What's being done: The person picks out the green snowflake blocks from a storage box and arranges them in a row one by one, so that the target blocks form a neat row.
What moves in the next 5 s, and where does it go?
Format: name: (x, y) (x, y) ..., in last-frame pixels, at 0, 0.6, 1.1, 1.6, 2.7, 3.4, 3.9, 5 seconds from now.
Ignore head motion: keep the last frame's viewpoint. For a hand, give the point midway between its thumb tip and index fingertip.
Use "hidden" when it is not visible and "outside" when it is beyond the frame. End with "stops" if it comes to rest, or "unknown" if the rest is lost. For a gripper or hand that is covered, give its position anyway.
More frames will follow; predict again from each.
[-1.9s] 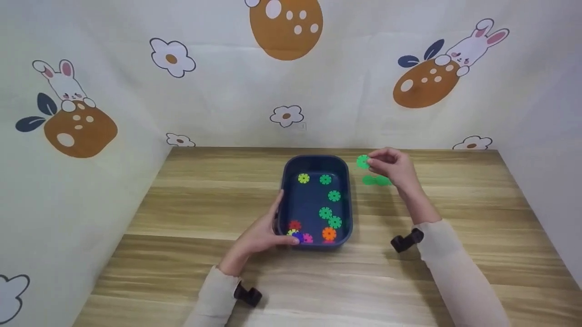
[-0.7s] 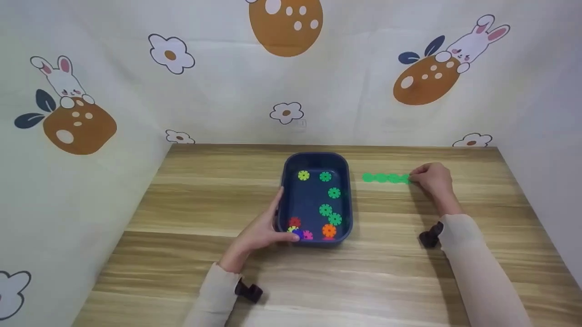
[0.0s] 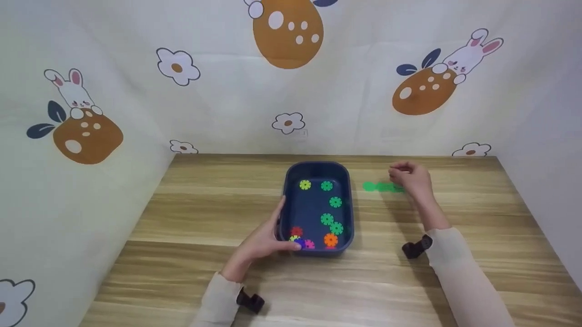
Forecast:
green snowflake block: (326, 185) (326, 185) (326, 185) (313, 203) (305, 207) (345, 173) (407, 167) (421, 189)
right hand: (387, 170) (336, 171) (315, 182) (308, 206) (302, 205) (346, 171) (408, 167) (422, 190)

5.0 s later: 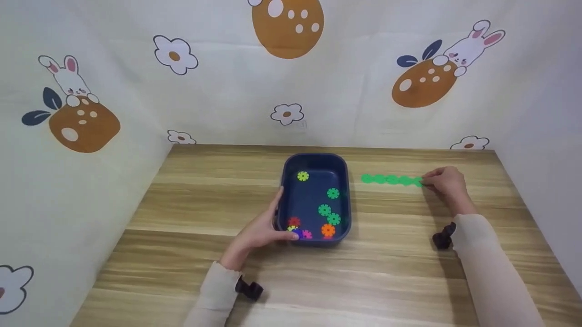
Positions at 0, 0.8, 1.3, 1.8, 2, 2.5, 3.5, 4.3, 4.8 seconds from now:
green snowflake block: (325, 210) (325, 210) (325, 210) (311, 213) (308, 214) (305, 216) (310, 195) (364, 164) (404, 160)
right hand: (419, 183) (380, 161) (320, 181) (303, 211) (304, 217) (301, 216) (308, 193) (363, 162) (405, 159)

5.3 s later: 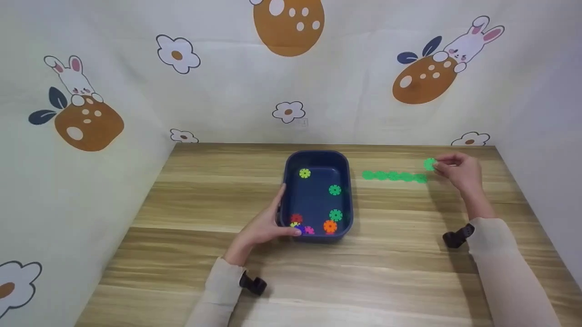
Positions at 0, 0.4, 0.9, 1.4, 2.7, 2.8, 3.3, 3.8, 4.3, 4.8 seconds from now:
green snowflake block: (430, 164) (436, 177) stops
green snowflake block: (335, 190) (335, 190) (335, 190) (335, 190) (335, 190) (335, 190) (317, 198) (314, 203) (306, 201) (324, 175)
right hand: (432, 166) (435, 177) (434, 182) (429, 167) (319, 173) (313, 177) (306, 197) (311, 207) (303, 200) (324, 173)

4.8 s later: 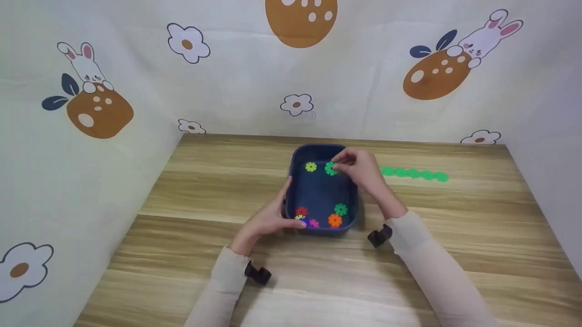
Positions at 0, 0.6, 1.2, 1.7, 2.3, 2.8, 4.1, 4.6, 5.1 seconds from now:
green snowflake block: (331, 169) (414, 147) (456, 169) (454, 180) stops
green snowflake block: (341, 209) (341, 209) (341, 209) (341, 209) (341, 209) (341, 209) (341, 209) (323, 206) (320, 210)
right hand: (331, 167) (415, 146) (453, 169) (456, 181) (455, 174) (428, 156) (307, 198) (315, 204) (315, 213)

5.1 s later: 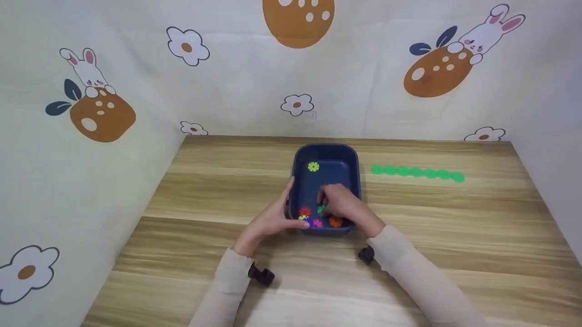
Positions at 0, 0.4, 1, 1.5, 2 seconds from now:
green snowflake block: (322, 210) (318, 216) (317, 207) (325, 187) (371, 156)
right hand: (317, 213) (314, 216) (310, 204) (322, 183) (371, 154)

